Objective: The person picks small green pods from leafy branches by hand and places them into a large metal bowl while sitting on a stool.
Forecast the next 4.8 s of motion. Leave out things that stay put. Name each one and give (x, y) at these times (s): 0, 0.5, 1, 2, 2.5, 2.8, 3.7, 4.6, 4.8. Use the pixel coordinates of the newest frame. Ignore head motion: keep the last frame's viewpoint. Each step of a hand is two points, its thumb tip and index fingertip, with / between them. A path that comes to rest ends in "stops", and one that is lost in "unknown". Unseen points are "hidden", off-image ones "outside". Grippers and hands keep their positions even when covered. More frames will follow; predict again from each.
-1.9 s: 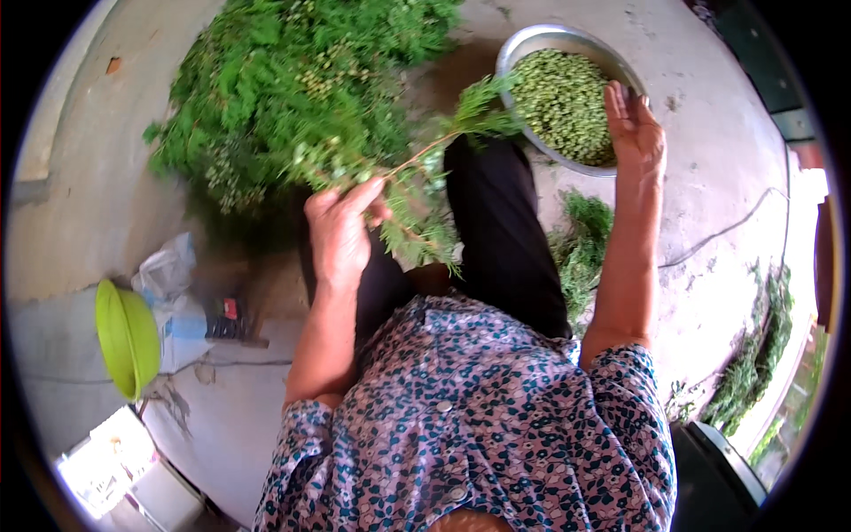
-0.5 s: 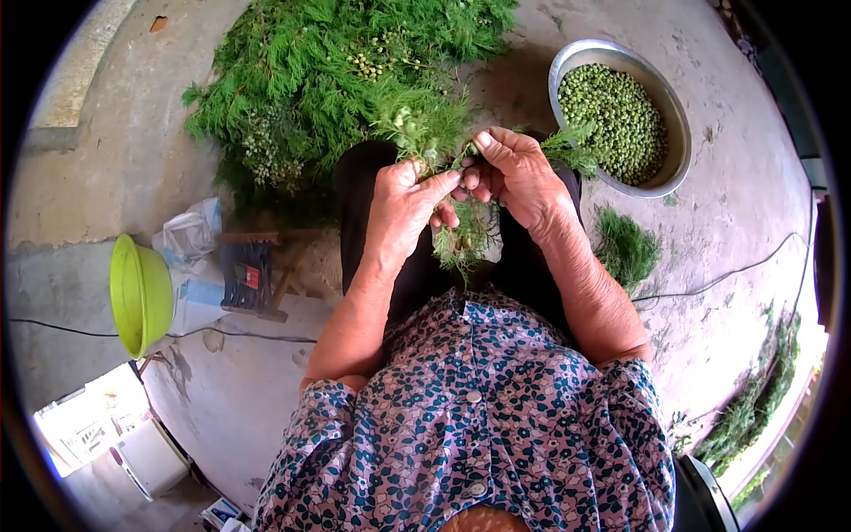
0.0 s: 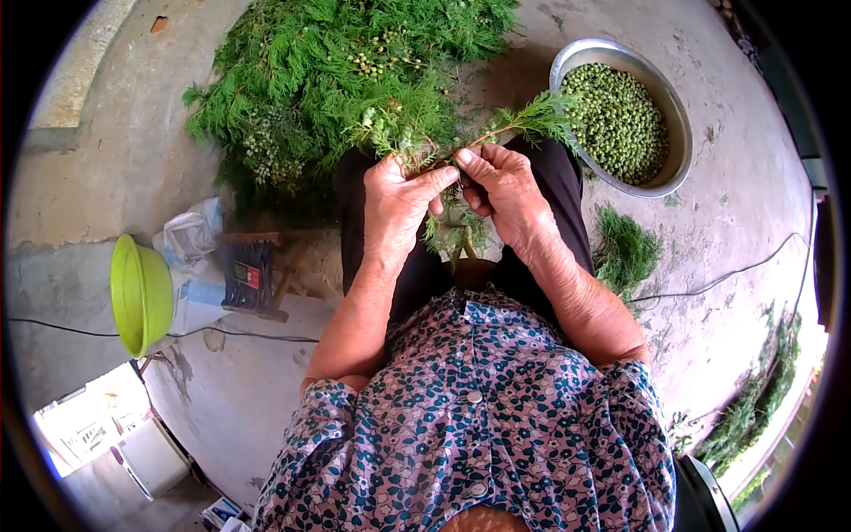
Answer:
cypress sprig with green pods: (439, 160) (434, 162) (443, 147) (446, 144) (449, 146) (444, 144) (445, 140) (442, 154) (444, 150)
left hand: (454, 171)/(447, 157) (451, 174)/(450, 169) (443, 160)/(450, 170) (443, 159)/(449, 174) (450, 166)/(454, 184) (449, 166)/(453, 179) (437, 169)/(439, 165) (430, 153)/(432, 143) (439, 156)/(441, 142)
right hand: (462, 151)/(460, 166) (486, 127)/(476, 131) (456, 143)/(445, 131) (451, 156)/(450, 139) (455, 149)/(451, 155) (446, 154)/(443, 153) (445, 157)/(446, 156) (478, 146)/(473, 144) (458, 151)/(459, 141)

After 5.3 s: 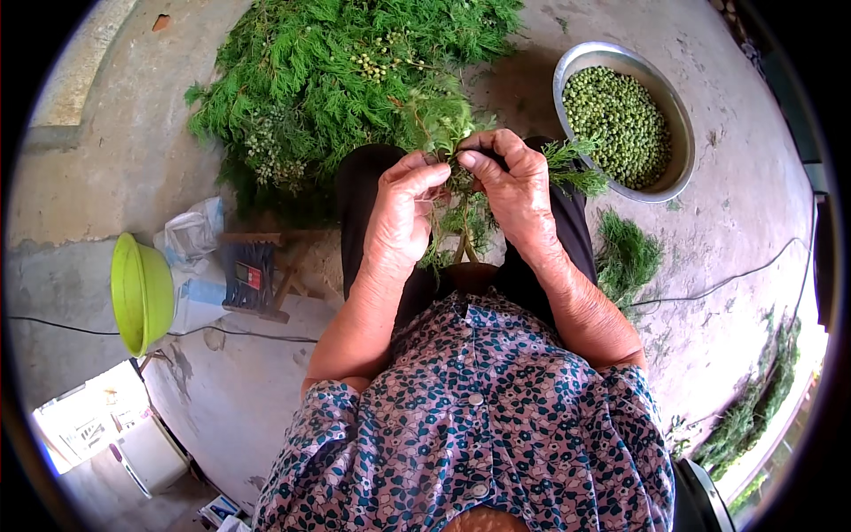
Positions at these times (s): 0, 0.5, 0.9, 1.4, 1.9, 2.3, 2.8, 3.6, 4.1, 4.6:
cypress sprig with green pods: (449, 157) (451, 165) (450, 165) (451, 170) (444, 171) (442, 175) (440, 169) (432, 179) (452, 184) (464, 190)
handful of small green pods: hidden hidden hidden hidden hidden hidden hidden (525, 147) (664, 123) hidden
left hand: (446, 171)/(446, 159) (444, 163)/(448, 158) (432, 155)/(440, 158) (447, 162)/(446, 157) (433, 157)/(435, 156) (444, 165)/(442, 160) (462, 171)/(463, 163) (452, 170)/(452, 172) (450, 180)/(465, 176) (476, 180)/(485, 176)
right hand: (462, 162)/(468, 153) (469, 153)/(466, 160) (484, 138)/(473, 138) (480, 134)/(471, 145) (479, 142)/(469, 147) (490, 141)/(485, 154) (474, 166)/(475, 146) (559, 116)/(513, 115) (693, 111)/(659, 103) (608, 114)/(594, 112)

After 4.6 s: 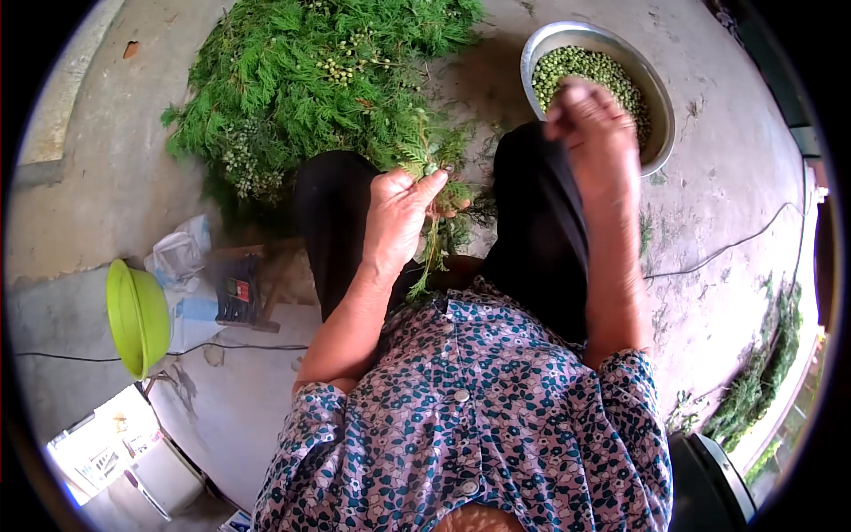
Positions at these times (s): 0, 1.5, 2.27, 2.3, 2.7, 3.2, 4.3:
cypress sprig with green pods: (431, 186) (453, 171) (452, 178) (452, 178) (454, 174) (453, 185) (447, 183)
left hand: (441, 174)/(451, 169) (434, 176)/(446, 189) (434, 181)/(444, 189) (433, 180)/(444, 187) (432, 180)/(446, 196) (438, 193)/(441, 202) (434, 161)/(432, 153)
right hand: (573, 92)/(558, 91) (461, 165)/(453, 149) (463, 156)/(456, 159) (463, 157)/(455, 159) (477, 154)/(469, 144) (457, 161)/(455, 165) (456, 168)/(455, 151)

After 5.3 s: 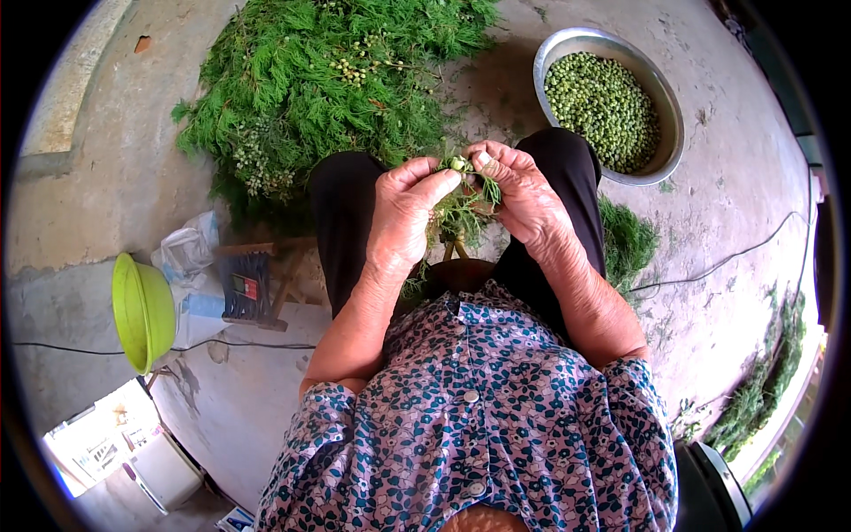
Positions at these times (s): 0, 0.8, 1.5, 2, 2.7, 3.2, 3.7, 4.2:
cypress sprig with green pods: (459, 193) (462, 194) (400, 186) (414, 176) (455, 147) (444, 157) (452, 173) (452, 166)
left hand: (452, 172)/(456, 167) (461, 174)/(458, 180) (356, 130)/(365, 150) (359, 138)/(369, 122) (437, 147)/(425, 136) (433, 153)/(433, 150) (448, 164)/(445, 164) (445, 163)/(445, 170)
right hand: (479, 151)/(469, 158) (469, 152)/(463, 152) (542, 110)/(525, 109) (435, 169)/(437, 180) (440, 170)/(437, 181) (476, 147)/(467, 145) (457, 152)/(449, 146) (502, 133)/(499, 124)

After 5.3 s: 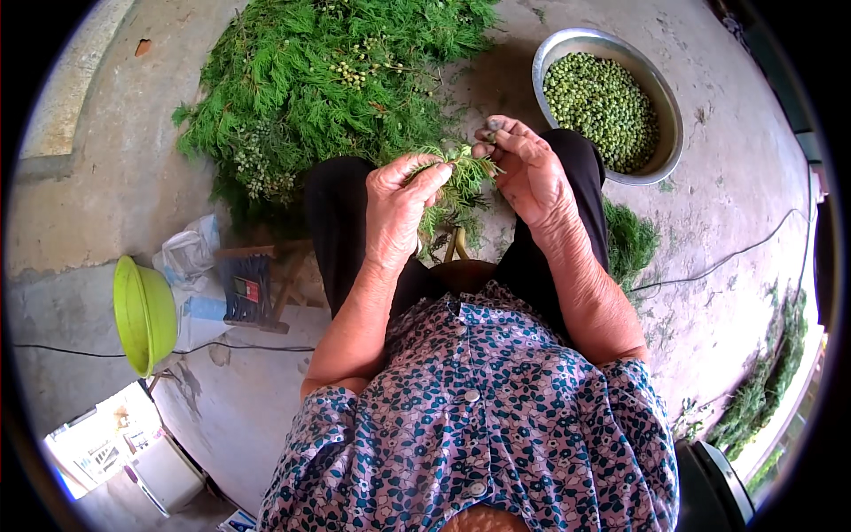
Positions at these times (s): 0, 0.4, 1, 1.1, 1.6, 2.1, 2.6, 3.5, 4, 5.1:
cypress sprig with green pods: (455, 176) (454, 186) (454, 186) (454, 186) (452, 181) (451, 195) (447, 180) (430, 171) (440, 155) hidden
left hand: (446, 168)/(447, 167) (450, 176)/(450, 178) (449, 179)/(448, 181) (452, 182)/(451, 183) (448, 178)/(444, 178) (453, 183)/(451, 183) (439, 165)/(439, 165) (383, 142)/(379, 167) (370, 130)/(380, 170) (381, 48)/(380, 44)
right hand: (505, 125)/(493, 124) (468, 149)/(451, 155) (469, 150)/(466, 165) (471, 150)/(467, 166) (489, 132)/(479, 138) (461, 160)/(458, 163) (464, 162)/(452, 145) (584, 91)/(567, 89) (444, 163)/(438, 167) (412, 87)/(401, 63)

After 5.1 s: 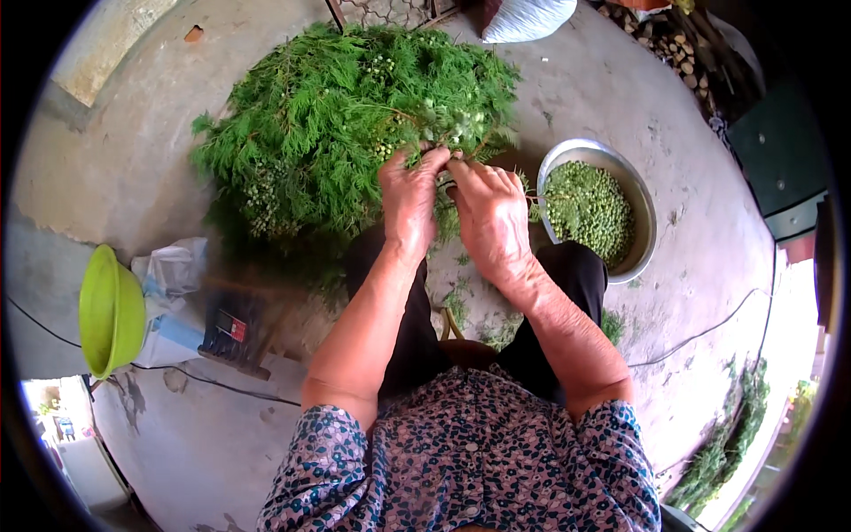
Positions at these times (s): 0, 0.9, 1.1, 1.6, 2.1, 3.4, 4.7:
cypress branch with many pale pods: (449, 140) (471, 96) (470, 101) (457, 104) (447, 102) (456, 113) (448, 113)
left hand: (444, 151)/(443, 146) (468, 100)/(467, 93) (470, 106)/(468, 96) (464, 109)/(460, 102) (466, 105)/(462, 100) (470, 104)/(472, 112) (467, 101)/(470, 108)
right hand: (461, 193)/(458, 170) (492, 100)/(488, 103) (486, 101)/(485, 105) (492, 104)/(486, 106) (493, 104)/(486, 103) (503, 109)/(491, 106) (494, 121)/(494, 105)

